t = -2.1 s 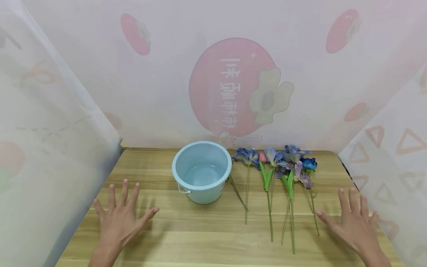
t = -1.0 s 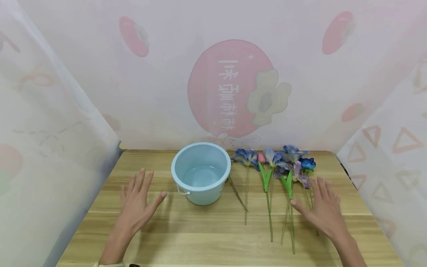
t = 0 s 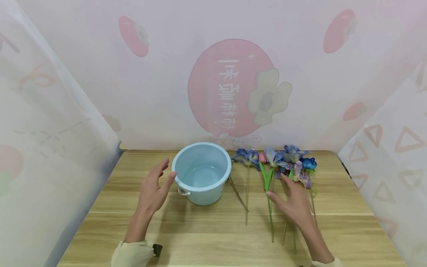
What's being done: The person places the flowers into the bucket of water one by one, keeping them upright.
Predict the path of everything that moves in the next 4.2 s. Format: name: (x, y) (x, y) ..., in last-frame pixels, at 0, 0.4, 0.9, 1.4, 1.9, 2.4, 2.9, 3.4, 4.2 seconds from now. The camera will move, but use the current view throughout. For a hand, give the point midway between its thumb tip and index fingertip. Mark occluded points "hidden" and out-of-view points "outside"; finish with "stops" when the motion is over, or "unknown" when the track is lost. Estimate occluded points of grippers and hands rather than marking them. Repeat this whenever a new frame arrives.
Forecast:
red rose: (232, 182) (232, 182) (232, 182) (232, 182) (232, 182) (233, 173) (246, 157) (247, 153) (233, 134)
right hand: (266, 182) (248, 179) (237, 173) (227, 176) (225, 180) (228, 174) (238, 162) (238, 159) (225, 142)

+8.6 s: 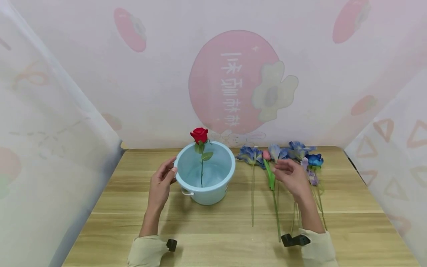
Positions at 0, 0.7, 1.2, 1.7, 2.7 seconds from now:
right hand: (266, 165) (267, 171) (265, 177) (263, 181) unknown

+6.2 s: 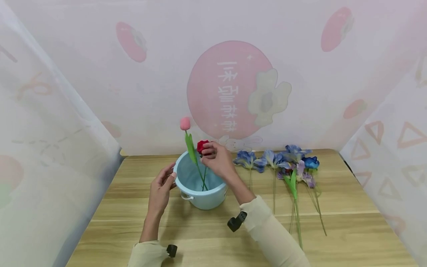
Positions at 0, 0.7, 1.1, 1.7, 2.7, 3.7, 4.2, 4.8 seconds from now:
yellow-orange tulip: (296, 199) (296, 199) (296, 199) (296, 199) (296, 199) (295, 196) (296, 191) (287, 175)
right hand: (195, 153) (216, 151) (238, 154) (270, 161) (297, 178) (287, 193) (288, 187) (280, 169)

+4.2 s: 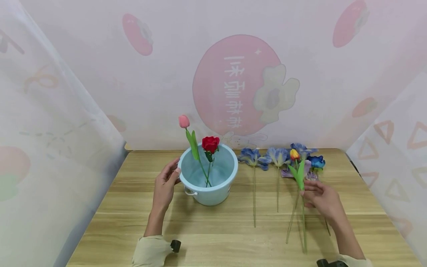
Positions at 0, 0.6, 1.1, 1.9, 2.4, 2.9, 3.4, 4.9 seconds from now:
yellow-orange tulip: (302, 190) (293, 174) (280, 154) (257, 131) (240, 126) (221, 128) (209, 139) (202, 156)
right hand: (292, 186) (285, 168) (271, 150) (248, 128) (232, 123) (213, 126) (201, 138) (201, 149)

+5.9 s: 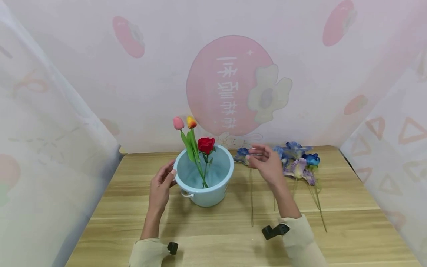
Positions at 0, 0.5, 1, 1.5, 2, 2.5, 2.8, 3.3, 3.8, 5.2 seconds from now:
pale blue iris: (278, 154) (278, 154) (278, 154) (278, 154) (270, 168) (267, 164) (269, 157) (257, 140) (231, 127) (195, 138)
right hand: (240, 151) (263, 159) (272, 167) (266, 172) (263, 174) (265, 170) (266, 162) (255, 147) (230, 137) (193, 147)

